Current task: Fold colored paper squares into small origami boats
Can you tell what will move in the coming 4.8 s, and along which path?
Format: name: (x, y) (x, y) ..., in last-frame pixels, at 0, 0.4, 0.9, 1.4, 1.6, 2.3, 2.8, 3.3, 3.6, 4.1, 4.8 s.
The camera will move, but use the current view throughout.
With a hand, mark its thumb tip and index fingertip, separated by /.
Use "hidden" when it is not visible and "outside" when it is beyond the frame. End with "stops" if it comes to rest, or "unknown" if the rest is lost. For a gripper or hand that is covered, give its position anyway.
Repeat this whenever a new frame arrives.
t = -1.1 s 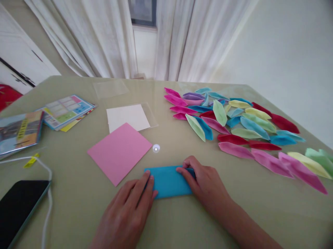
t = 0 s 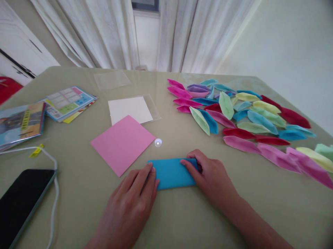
blue paper square: (173, 174) (173, 172) (171, 173) (171, 171) (169, 171) (168, 179) (180, 194) (171, 210) (170, 212) (160, 213) (157, 178)
left hand: (154, 185)/(156, 172) (154, 181)/(159, 168) (161, 179)/(160, 168) (158, 178)/(161, 168) (154, 177)/(160, 167) (155, 184)/(164, 177) (161, 183)/(163, 183) (160, 184)/(158, 193) (159, 183)/(156, 194) (156, 182)/(154, 175) (162, 192)/(158, 186)
right hand: (183, 159)/(188, 162) (186, 158)/(193, 165) (176, 192)/(177, 178) (187, 201)/(193, 183) (173, 191)/(176, 180) (178, 186)/(172, 182) (184, 181)/(183, 177) (176, 194)/(178, 195) (175, 192)/(183, 199) (171, 212)/(195, 217) (178, 183)/(174, 161)

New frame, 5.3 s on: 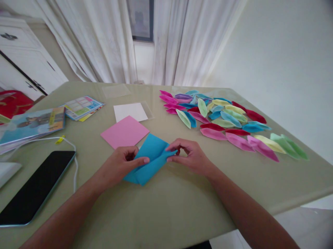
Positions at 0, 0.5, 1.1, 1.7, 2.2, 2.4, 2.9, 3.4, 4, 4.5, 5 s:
blue paper square: (149, 159) (155, 157) (155, 152) (155, 154) stops
left hand: (149, 159)/(139, 164) (156, 178)/(157, 160) (151, 164)/(156, 159) (141, 169)/(156, 162) (142, 180)/(158, 167) (147, 187)/(159, 171) (148, 187)/(159, 172) (149, 188)/(163, 171) stops
right hand: (166, 161)/(165, 149) (173, 166)/(170, 164) (167, 156)/(171, 159) (166, 154)/(170, 156) (167, 162)/(170, 158) (167, 161)/(170, 158) (173, 158)/(169, 157) (176, 155)/(169, 158) (173, 156)/(169, 154) stops

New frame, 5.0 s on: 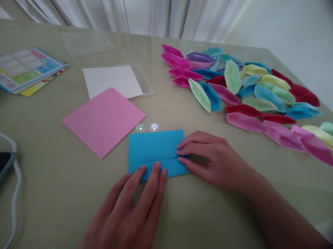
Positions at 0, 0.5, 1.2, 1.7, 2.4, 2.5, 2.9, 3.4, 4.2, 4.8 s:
blue paper square: (158, 155) (158, 155) (158, 154) (162, 155) (167, 175) (163, 174) (169, 173) (167, 166) (164, 163) (166, 161)
left hand: (146, 205)/(166, 177) (149, 204)/(167, 177) (165, 203)/(166, 175) (139, 206)/(147, 177) (166, 204)/(178, 191) (158, 202)/(169, 184) (158, 183)/(165, 173) (156, 186)/(160, 179) (140, 202)/(159, 177) (139, 202)/(159, 179)
right hand: (181, 159)/(177, 157) (181, 160)/(177, 156) (175, 194)/(167, 178) (186, 204)/(181, 178) (174, 168)/(173, 143) (171, 165)/(167, 140) (174, 193)/(165, 159) (180, 181)/(178, 177) (175, 163)/(178, 163) (181, 156)/(189, 158)

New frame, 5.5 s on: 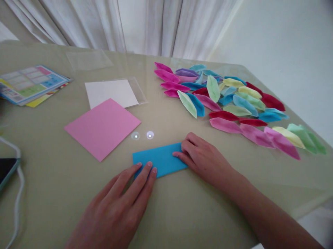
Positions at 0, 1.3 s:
left hand: (128, 198)/(156, 176) (142, 184)/(146, 176)
right hand: (176, 152)/(184, 152) (169, 180)/(181, 175)

